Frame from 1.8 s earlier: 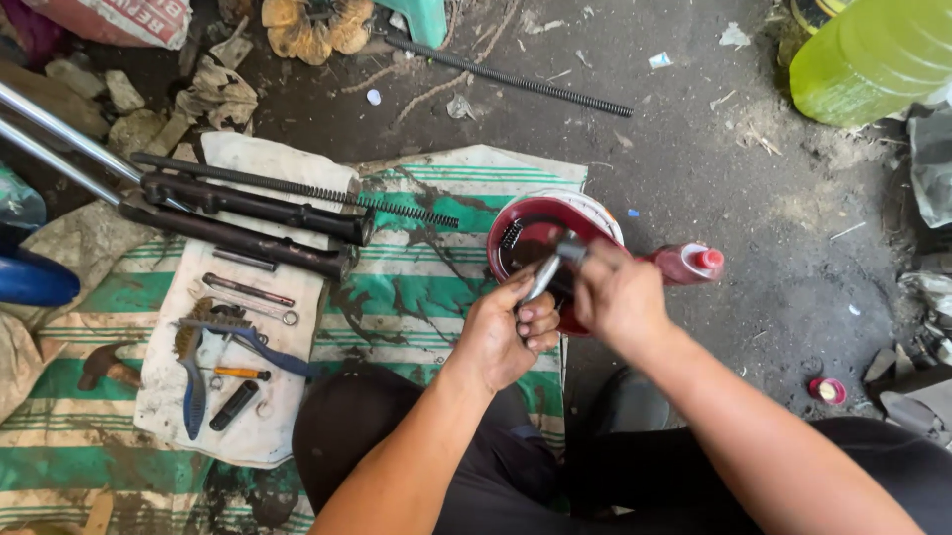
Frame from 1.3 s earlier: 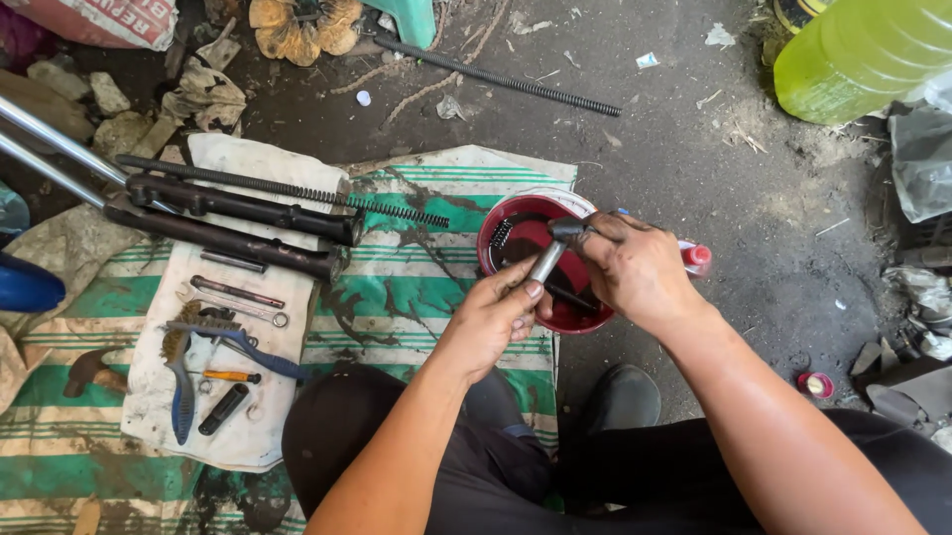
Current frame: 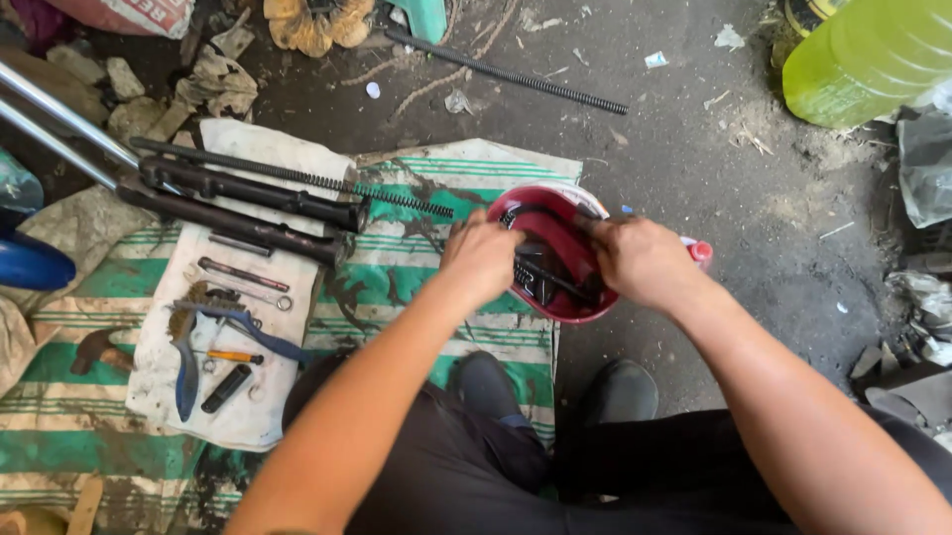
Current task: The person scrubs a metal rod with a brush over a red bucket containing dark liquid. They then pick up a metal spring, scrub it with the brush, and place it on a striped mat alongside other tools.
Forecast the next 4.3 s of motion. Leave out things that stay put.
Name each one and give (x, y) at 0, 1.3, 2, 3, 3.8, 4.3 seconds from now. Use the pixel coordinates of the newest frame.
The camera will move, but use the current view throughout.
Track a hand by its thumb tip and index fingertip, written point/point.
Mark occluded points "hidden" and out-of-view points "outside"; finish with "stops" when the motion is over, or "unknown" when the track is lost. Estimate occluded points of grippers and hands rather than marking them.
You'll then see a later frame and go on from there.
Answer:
short silver metal tube: hidden (554, 247) (561, 232) (515, 250) (538, 248) (539, 255)
dark flat scrubbing pad: (589, 220) (581, 260) hidden hidden (533, 270) (537, 271)
left hand: (507, 258)/(523, 246) (543, 221)/(549, 222) (531, 230)/(544, 226) (498, 251)/(507, 239) (519, 276)/(528, 263) (518, 281)/(533, 267)
right hand: (591, 246)/(595, 247) (593, 283)/(598, 267) (575, 273)/(579, 262) (567, 273)/(558, 269) (549, 291)/(541, 291) (552, 293)/(557, 299)

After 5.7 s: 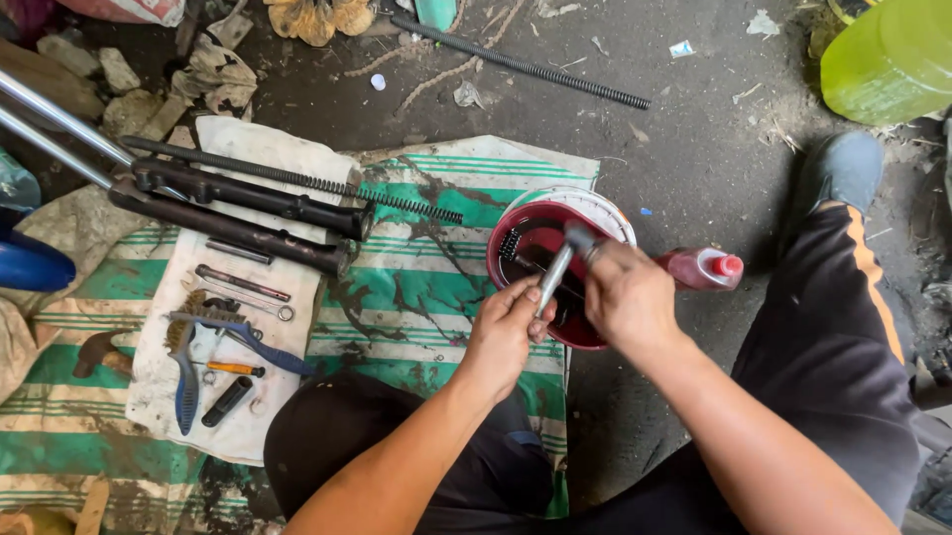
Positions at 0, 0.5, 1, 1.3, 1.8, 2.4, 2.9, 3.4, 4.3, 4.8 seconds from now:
short silver metal tube: (553, 276) (554, 275) (553, 258) (579, 260) (584, 278) (538, 229) hidden hidden (571, 240) (579, 263)
short black coil spring: (509, 242) (509, 242) (509, 242) (509, 242) hidden hidden hidden hidden (540, 225) (555, 228)
dark flat scrubbing pad: (580, 239) (585, 238) (580, 273) hidden hidden hidden hidden hidden hidden hidden
left hand: (538, 293)/(554, 277) (536, 291)/(552, 278) (537, 285)/(554, 261) (578, 307)/(565, 267) (582, 257)/(585, 234) (521, 225)/(520, 213) (522, 244)/(530, 233) (522, 226)/(534, 215) (512, 259)/(518, 245) (549, 236)/(559, 201)
right hand: (590, 273)/(585, 267) (592, 271)/(593, 268) (594, 267)/(588, 262) (585, 268)/(581, 264) (587, 273)/(573, 269) (569, 242)/(566, 240) (560, 260)/(557, 252) (571, 268)/(569, 265) (582, 268)/(585, 250) (589, 287)/(586, 267)

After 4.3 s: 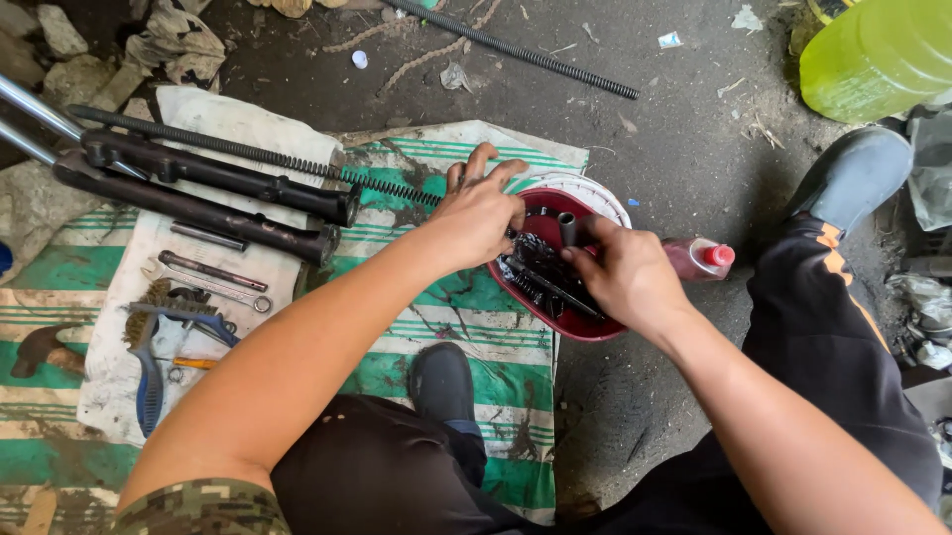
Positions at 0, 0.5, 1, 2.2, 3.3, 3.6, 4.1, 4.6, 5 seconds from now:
short silver metal tube: (567, 229) (580, 252) (581, 246) (543, 236) (527, 255) (545, 244) (581, 223) (562, 215) (541, 185)
short black coil spring: (535, 213) (560, 216) (560, 216) (528, 199) (515, 203) (516, 206) (532, 241) hidden hidden
left hand: (506, 248)/(512, 233) (548, 224)/(559, 188) (551, 231)/(557, 195) (522, 211)/(529, 178) (516, 214)/(523, 186) (517, 216)/(528, 185) (519, 247)/(532, 239) (568, 230)/(566, 204) (539, 177)/(539, 150)
right hand: (578, 258)/(581, 239) (589, 276)/(586, 256) (589, 275)/(590, 257) (559, 260)/(565, 244) (553, 263)/(566, 253) (556, 267)/(560, 247) (585, 253)/(588, 231) (573, 258)/(566, 233) (573, 269)/(577, 254)

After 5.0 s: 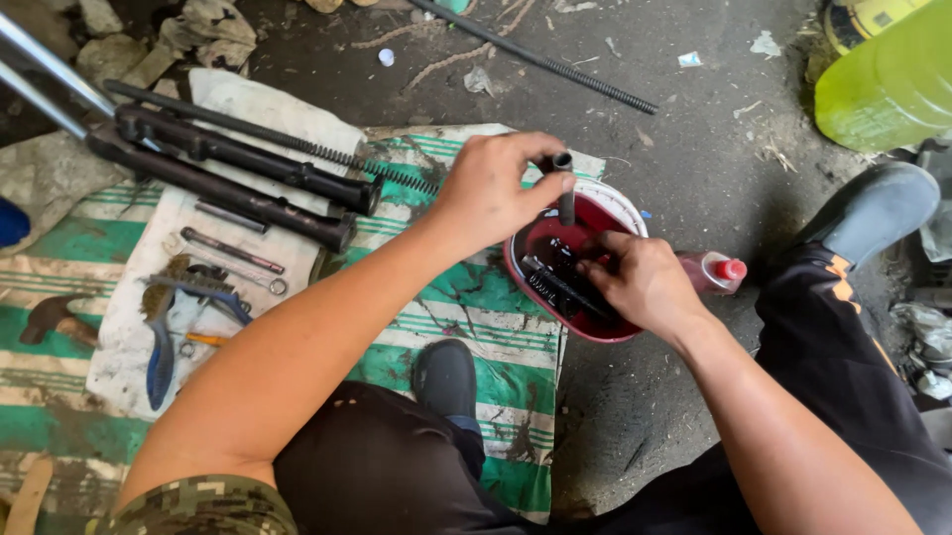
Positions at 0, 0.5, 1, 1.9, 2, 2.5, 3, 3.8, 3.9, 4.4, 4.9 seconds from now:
short silver metal tube: (565, 187) (420, 114) (167, 240) (225, 225) stops
short black coil spring: hidden hidden hidden hidden hidden hidden hidden (576, 197) (578, 193) (577, 203) (574, 218)
dark flat scrubbing pad: hidden (606, 256) (606, 250) (638, 244) (639, 246) (640, 259) hidden hidden hidden hidden (612, 241)
left hand: (564, 180)/(565, 154) (405, 100)/(397, 77) (187, 231)/(178, 219) (177, 163)/(170, 179) (197, 141)/(203, 144) (557, 238)/(556, 238) (556, 234)/(559, 219) (563, 201)/(576, 177) (570, 196)/(590, 168) (569, 217)/(585, 177) (565, 233)/(578, 196)
right hand: (587, 274)/(591, 259) (599, 272)/(608, 259) (616, 265)/(618, 241) (636, 266)/(647, 252) (637, 267)/(642, 244) (634, 276)/(638, 259) (591, 273)/(593, 273) (578, 231)/(572, 234) (580, 238)/(573, 241) (558, 234)/(555, 230) (636, 240)/(625, 221)

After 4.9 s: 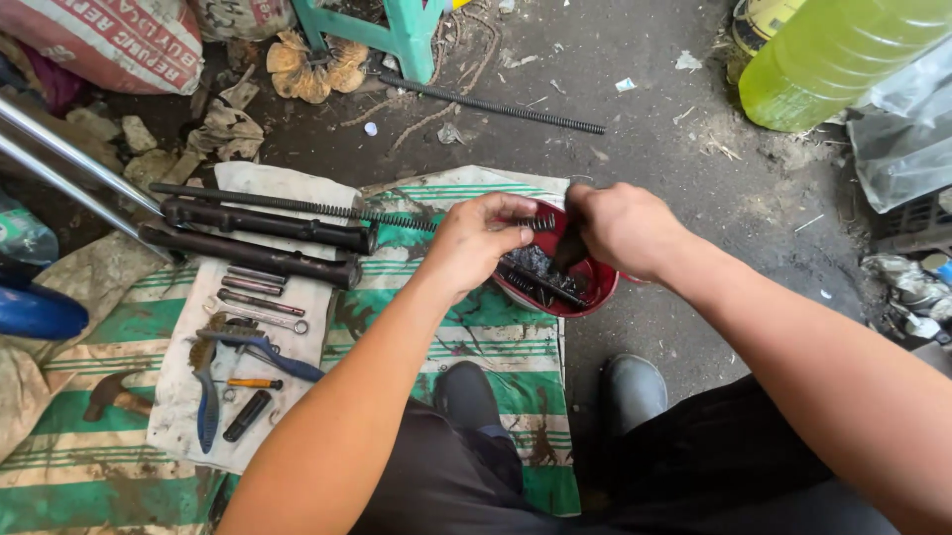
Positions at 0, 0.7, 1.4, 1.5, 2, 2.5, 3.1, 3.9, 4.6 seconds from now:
short black coil spring: (534, 223) (533, 233) (558, 228) (555, 226) (553, 224) (553, 209) stops
dark flat scrubbing pad: (573, 238) (599, 250) (596, 251) (580, 237) (579, 232) (580, 221) (551, 202) (572, 216) (556, 208)
left hand: (530, 236)/(534, 205) (529, 245)/(526, 212) (564, 240)/(562, 212) (554, 235)/(553, 206) (559, 229)/(551, 203) (556, 226)/(542, 191) (545, 226)/(537, 193) (544, 226)/(526, 185) (550, 235)/(541, 191)
right hand: (591, 233)/(581, 220) (634, 241)/(632, 215) (594, 224)/(566, 212) (575, 259)/(567, 212) (569, 250)/(560, 238) (568, 240)/(562, 221) (564, 244)/(547, 199) (587, 250)/(573, 206) (562, 257)/(547, 239)

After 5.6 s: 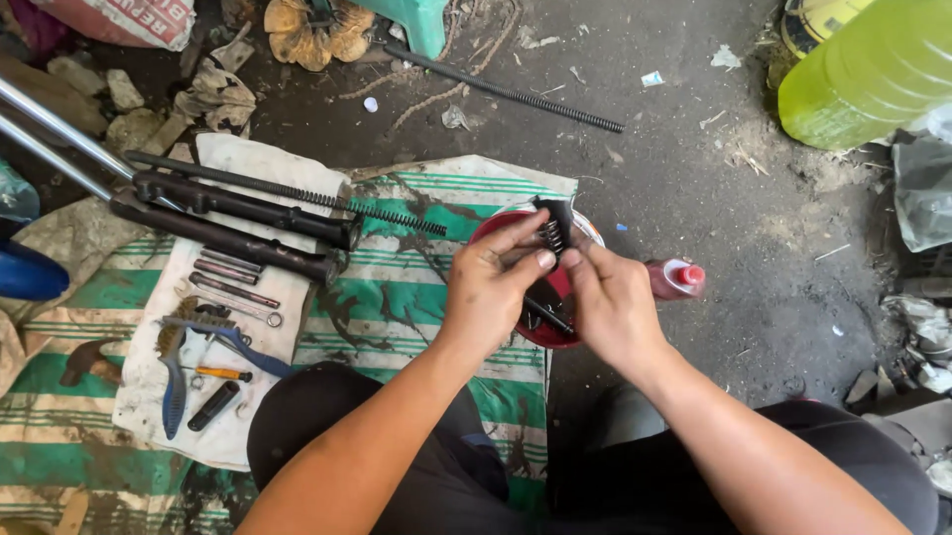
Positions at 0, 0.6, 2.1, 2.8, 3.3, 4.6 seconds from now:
left hand: (551, 259)/(542, 213) (557, 262)/(550, 219) (565, 267)/(559, 232) (554, 259)/(550, 214) (545, 251)/(548, 211) (555, 254)/(544, 207)
right hand: (569, 259)/(557, 254) (559, 291)/(560, 228) (568, 269)/(569, 214) (566, 298)/(563, 246) (557, 305)/(554, 250) (562, 301)/(562, 245)

